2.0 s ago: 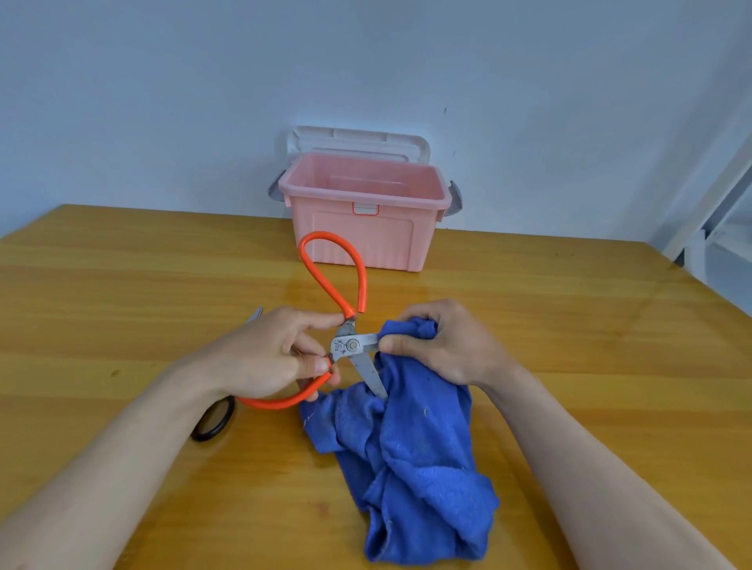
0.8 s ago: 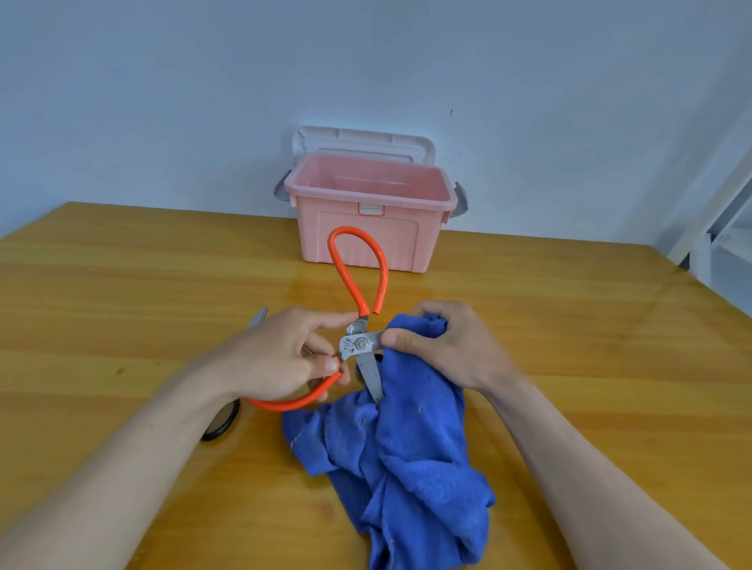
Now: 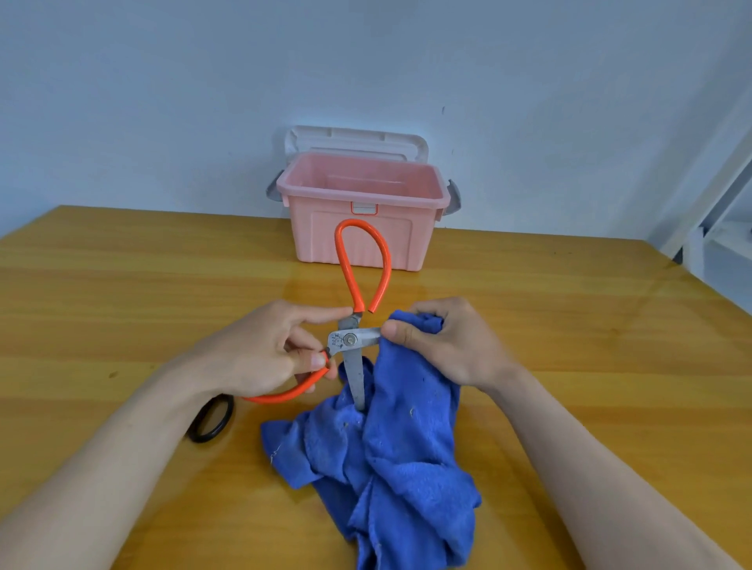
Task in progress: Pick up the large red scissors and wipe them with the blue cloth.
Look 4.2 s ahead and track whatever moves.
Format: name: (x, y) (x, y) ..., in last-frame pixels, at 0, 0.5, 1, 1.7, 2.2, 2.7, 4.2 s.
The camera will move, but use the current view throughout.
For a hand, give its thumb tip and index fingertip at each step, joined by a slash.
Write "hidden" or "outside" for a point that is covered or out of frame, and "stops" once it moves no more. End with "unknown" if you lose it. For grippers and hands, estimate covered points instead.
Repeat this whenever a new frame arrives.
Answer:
large red-handled scissors: (348, 338) (343, 334) (311, 296) (341, 318) (365, 286) (353, 314) (363, 311)
blue cloth: (390, 447) (392, 446) (396, 417) (377, 404) (370, 395) (382, 404) (401, 395)
left hand: (334, 355)/(364, 301) (331, 351)/(363, 297) (297, 318)/(321, 259) (330, 343)/(361, 290) (326, 340)/(374, 285) (334, 329)/(375, 279) (347, 327)/(386, 278)
right hand: (379, 324)/(424, 344) (378, 326)/(421, 343) (438, 285)/(475, 313) (418, 298)/(418, 309) (403, 281)/(401, 304) (405, 292)/(411, 303) (425, 274)/(418, 281)

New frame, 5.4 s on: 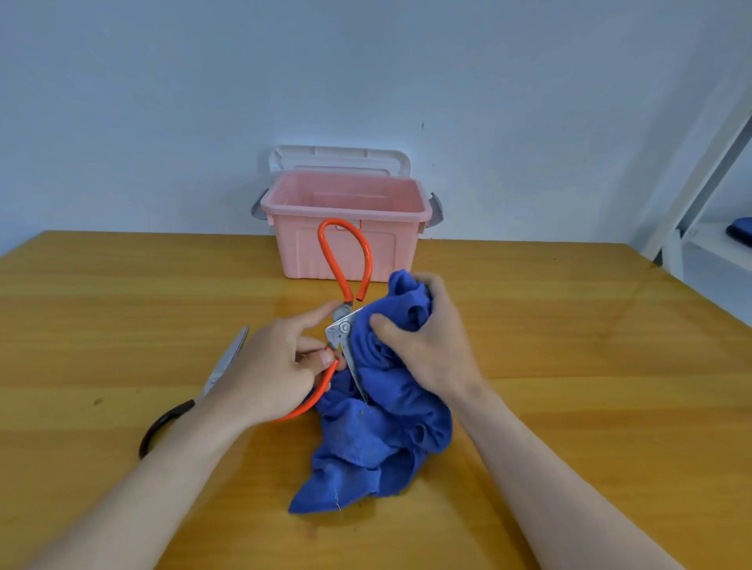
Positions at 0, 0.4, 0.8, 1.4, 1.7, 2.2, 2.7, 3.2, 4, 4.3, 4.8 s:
large red-handled scissors: (343, 327) (346, 326) (329, 308) (351, 314) (345, 309) (310, 279) (304, 273) (300, 273) (302, 274) (314, 282) (353, 302)
blue cloth: (385, 405) (386, 407) (389, 399) (370, 419) (385, 387) (365, 394) (371, 388) (361, 401) (377, 400) (350, 395) (364, 408)
left hand: (335, 345)/(349, 286) (331, 348)/(353, 290) (323, 329)/(330, 271) (342, 343)/(339, 278) (339, 338)/(336, 292) (319, 306)/(329, 291) (315, 300)/(317, 284) (312, 299)/(315, 282) (308, 303)/(289, 264) (320, 311)/(298, 266) (350, 341)/(366, 312)
right hand: (377, 317)/(395, 288) (402, 297)/(416, 284) (427, 295)/(442, 288) (403, 300)/(409, 299) (453, 293)/(457, 277) (407, 294)/(420, 307) (452, 272)/(460, 249) (351, 362)/(377, 331) (419, 286)/(392, 309) (387, 339)/(362, 318) (369, 332)/(359, 317)

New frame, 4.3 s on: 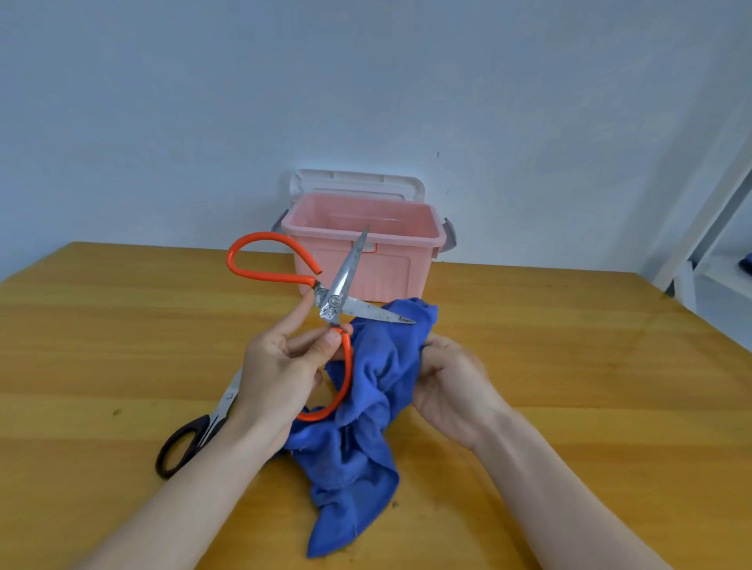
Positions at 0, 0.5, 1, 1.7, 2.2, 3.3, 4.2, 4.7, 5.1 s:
large red-handled scissors: (333, 303) (370, 325) (378, 319) (376, 321) (370, 320) (367, 316) (357, 306) stops
blue cloth: (364, 417) (377, 431) (386, 432) (389, 433) (391, 438) (394, 433) (388, 424) (394, 423) (387, 422)
left hand: (338, 333)/(317, 287) (366, 363)/(382, 336) (373, 357)/(360, 299) (378, 371)/(364, 301) (380, 374)/(355, 305) (374, 369)/(354, 300) (368, 347)/(338, 285) (364, 338)/(334, 276) (358, 337)/(340, 281)
right hand: (401, 362)/(378, 341) (384, 355)/(375, 339) (390, 343)/(401, 358) (401, 330)/(423, 367) (376, 338)/(384, 351) (386, 330)/(401, 357) (375, 328)/(373, 350) (393, 325)/(379, 320) (400, 335)/(417, 349)

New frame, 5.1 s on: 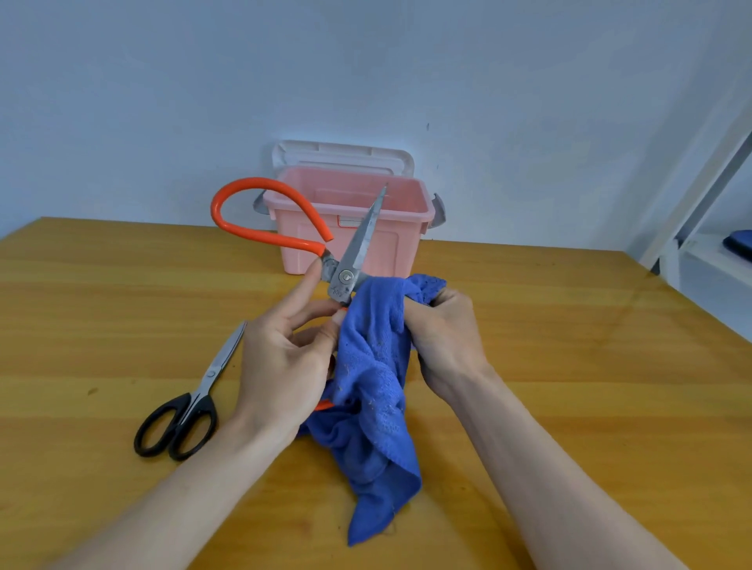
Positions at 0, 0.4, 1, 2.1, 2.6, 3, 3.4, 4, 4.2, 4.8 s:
large red-handled scissors: (345, 279) (340, 278) (349, 288) (338, 277) (332, 272) (321, 265) (325, 270) (322, 270) (316, 263) (311, 272)
blue cloth: (374, 397) (373, 401) (371, 410) (366, 407) (360, 409) (352, 405) (346, 407) (337, 404) (339, 400) (361, 391)
left hand: (343, 312)/(323, 253) (341, 310)/(325, 248) (341, 320)/(333, 254) (333, 313)/(317, 247) (332, 307)/(315, 241) (318, 300)/(306, 241) (324, 303)/(312, 243) (322, 306)/(309, 245) (314, 299)/(306, 241) (314, 300)/(295, 241)
right hand: (387, 311)/(404, 324) (397, 320)/(380, 324) (400, 340)/(413, 354) (403, 338)/(380, 343) (395, 337)/(421, 346) (397, 341)/(367, 353) (390, 337)/(412, 350) (384, 339)/(407, 350) (396, 338)/(379, 354) (422, 324)/(406, 315)

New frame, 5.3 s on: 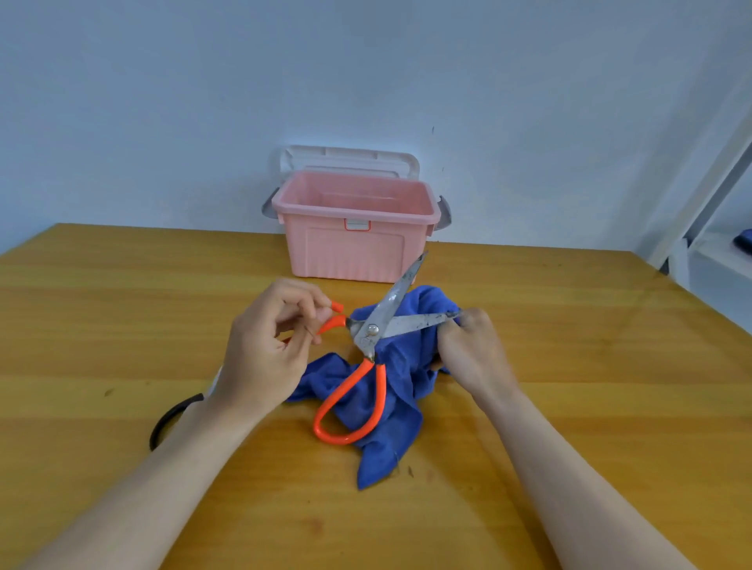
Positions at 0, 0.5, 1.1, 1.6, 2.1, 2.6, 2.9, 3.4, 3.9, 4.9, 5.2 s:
large red-handled scissors: (371, 330) (358, 351) (352, 348) (369, 345) (344, 312) (338, 325) (344, 333) (337, 350) (351, 381) (348, 396) (343, 388)
blue cloth: (391, 378) (377, 389) (375, 390) (390, 385) (396, 344) (409, 323) (396, 353) (407, 323) (405, 338) (390, 382) (386, 378)
left hand: (332, 304)/(321, 303) (332, 308)/(324, 312) (372, 397)/(328, 349) (352, 399)/(355, 347) (352, 348)/(320, 379) (356, 368)/(331, 374) (356, 382)/(328, 363) (364, 435)/(334, 380) (311, 390)/(324, 391) (297, 403)/(333, 406) (295, 388)/(330, 396)
right hand: (443, 329)/(452, 343) (407, 339)/(380, 331) (408, 321)/(373, 315) (429, 318)/(400, 320) (431, 307)/(397, 314) (431, 295)/(414, 288) (454, 270)/(396, 317) (441, 349)/(420, 314) (432, 341)/(429, 336) (390, 411)/(389, 407) (390, 390)/(387, 389)

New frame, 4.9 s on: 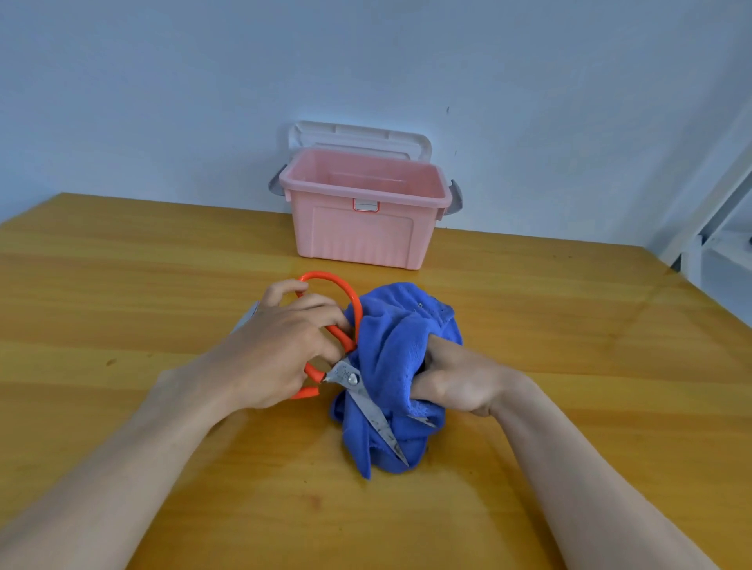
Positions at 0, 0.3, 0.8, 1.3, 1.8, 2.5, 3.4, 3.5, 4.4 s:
large red-handled scissors: (350, 377) (346, 369) (343, 361) (345, 346) (342, 336) (327, 328) (333, 328) (332, 326) (323, 319)
blue cloth: (394, 364) (389, 361) (391, 356) (393, 352) (388, 341) (392, 340) (389, 344) (390, 344) (390, 338)
left hand: (298, 382)/(335, 386) (298, 367)/(332, 376) (299, 361)/(326, 371) (300, 358)/(325, 363) (295, 347)/(310, 356) (279, 338)/(299, 349) (290, 341)/(303, 352) (289, 340)/(302, 349) (278, 334)/(292, 343)
right hand: (393, 394)/(391, 389) (393, 373)/(390, 372) (409, 382)/(395, 374) (414, 371)/(417, 371) (404, 353)/(404, 359) (417, 356)/(414, 358) (402, 347)/(416, 352) (400, 344)/(414, 353) (402, 345)/(406, 355)

